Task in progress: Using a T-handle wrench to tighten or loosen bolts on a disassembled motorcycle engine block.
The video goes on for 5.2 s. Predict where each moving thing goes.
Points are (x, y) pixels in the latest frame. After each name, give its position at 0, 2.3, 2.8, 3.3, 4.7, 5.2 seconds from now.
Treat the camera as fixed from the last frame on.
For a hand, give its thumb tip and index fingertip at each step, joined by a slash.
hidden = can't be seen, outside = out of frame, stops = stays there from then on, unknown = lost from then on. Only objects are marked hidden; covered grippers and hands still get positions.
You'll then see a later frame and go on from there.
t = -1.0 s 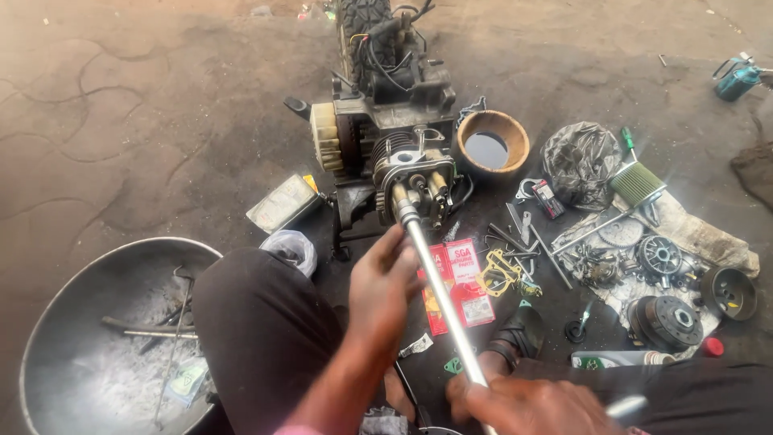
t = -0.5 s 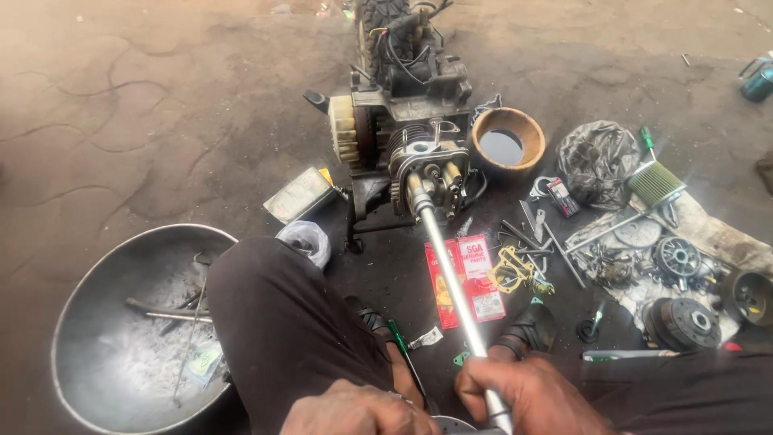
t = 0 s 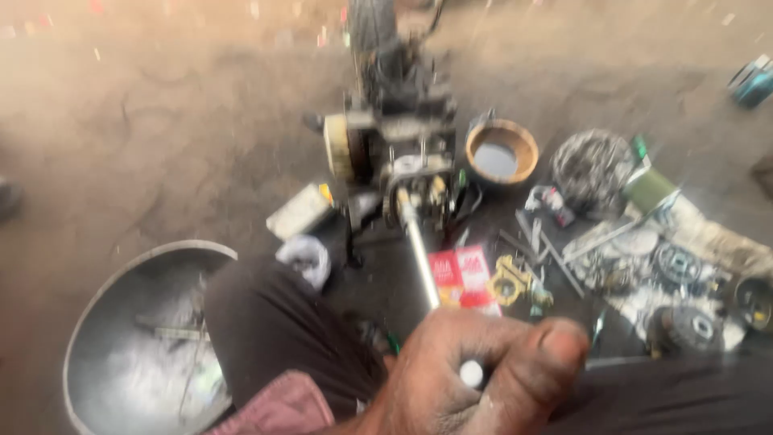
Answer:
silver T-handle socket wrench: (428, 284) (446, 320) (443, 328) (437, 325) (449, 366) (475, 326)
right hand: (442, 419)/(441, 413) (507, 393)/(527, 395) (501, 404)/(518, 398) (494, 399)/(517, 411) (482, 432)/(458, 411) (509, 415)/(480, 368)

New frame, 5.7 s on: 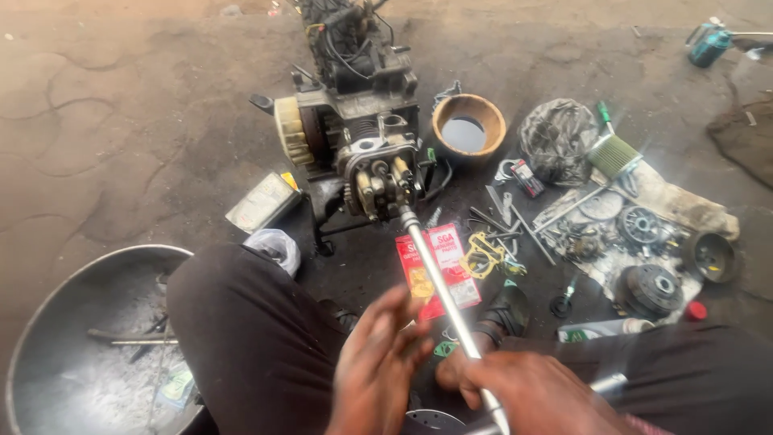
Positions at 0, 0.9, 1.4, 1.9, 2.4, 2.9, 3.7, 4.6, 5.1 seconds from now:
silver T-handle socket wrench: (457, 320) (449, 327) (452, 332) (463, 310) (458, 312) (460, 314) (469, 303) (468, 291) (456, 301)
left hand: (382, 320)/(398, 295) (322, 289)/(351, 359) (399, 241)/(403, 240) (414, 225)/(420, 220) (400, 336)/(449, 323) (407, 337)/(450, 306) (454, 264)/(452, 250) unknown
right hand: (486, 401)/(471, 380) outside/(479, 413) (472, 431)/(487, 427) (507, 403)/(496, 382) (495, 416)/(485, 399) outside/(490, 404) (510, 406)/(517, 398) outside/(505, 412) (497, 382)/(499, 394)

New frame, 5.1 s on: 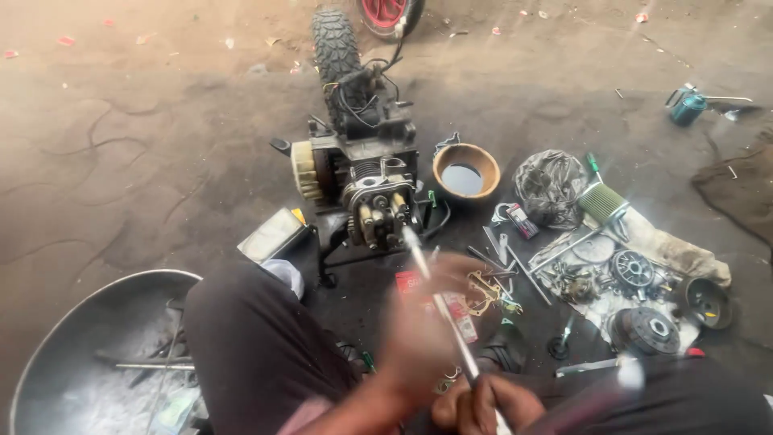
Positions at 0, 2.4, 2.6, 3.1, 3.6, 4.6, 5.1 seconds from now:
silver T-handle socket wrench: (451, 326) (461, 308) (462, 312) (445, 298) (486, 320) (459, 308) (448, 315)
left hand: (463, 299)/(466, 269) (432, 253)/(435, 242) (423, 261)/(427, 244) (489, 378)/(484, 383) (424, 284)/(425, 266) (459, 394)/(458, 352) (440, 405)/(450, 430)
right hand: (490, 409)/(493, 422) (500, 383)/(505, 383) (503, 405)/(488, 382) unknown

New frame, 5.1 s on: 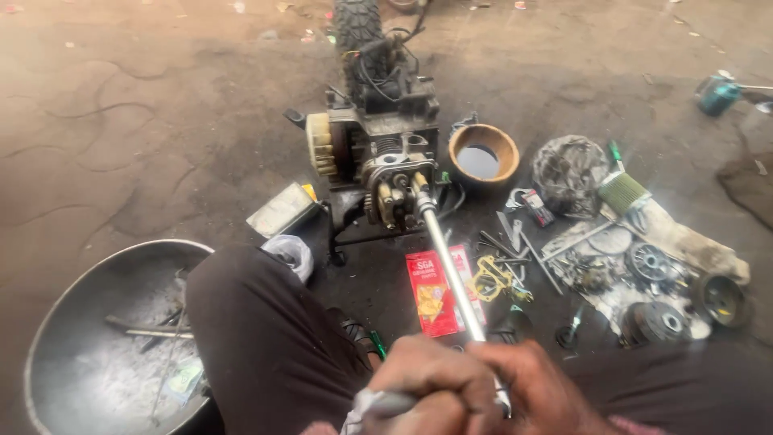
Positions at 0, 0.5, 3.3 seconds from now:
silver T-handle socket wrench: (465, 304) (477, 284) (433, 343)
left hand: (454, 395)/(462, 421) (526, 408)/(563, 361) (395, 260)/(402, 255)
right hand: (465, 403)/(458, 391) (520, 415)/(534, 380) (465, 433)/outside

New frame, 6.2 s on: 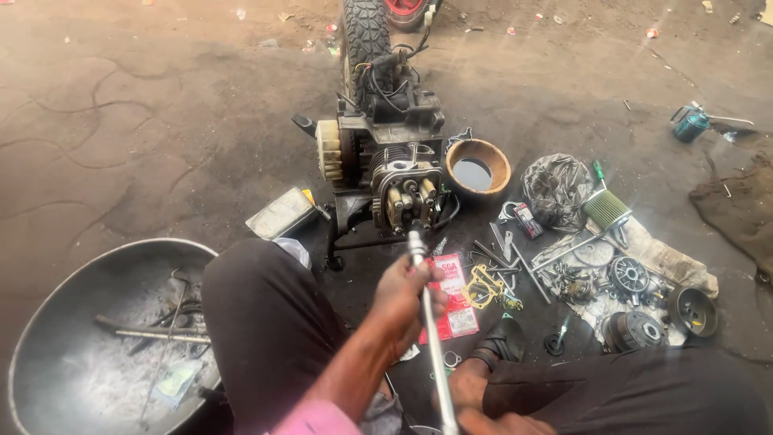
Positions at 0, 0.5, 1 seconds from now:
silver T-handle socket wrench: (434, 338) (448, 331) (444, 323)

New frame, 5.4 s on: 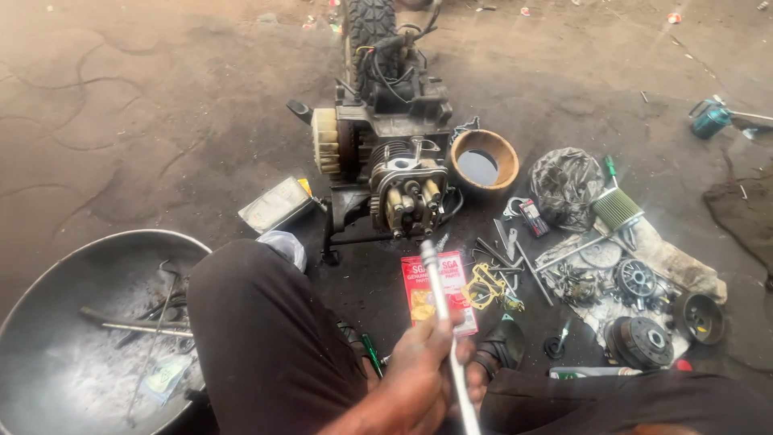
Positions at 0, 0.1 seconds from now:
left hand: (442, 320)/(460, 319) (449, 304)/(467, 305)

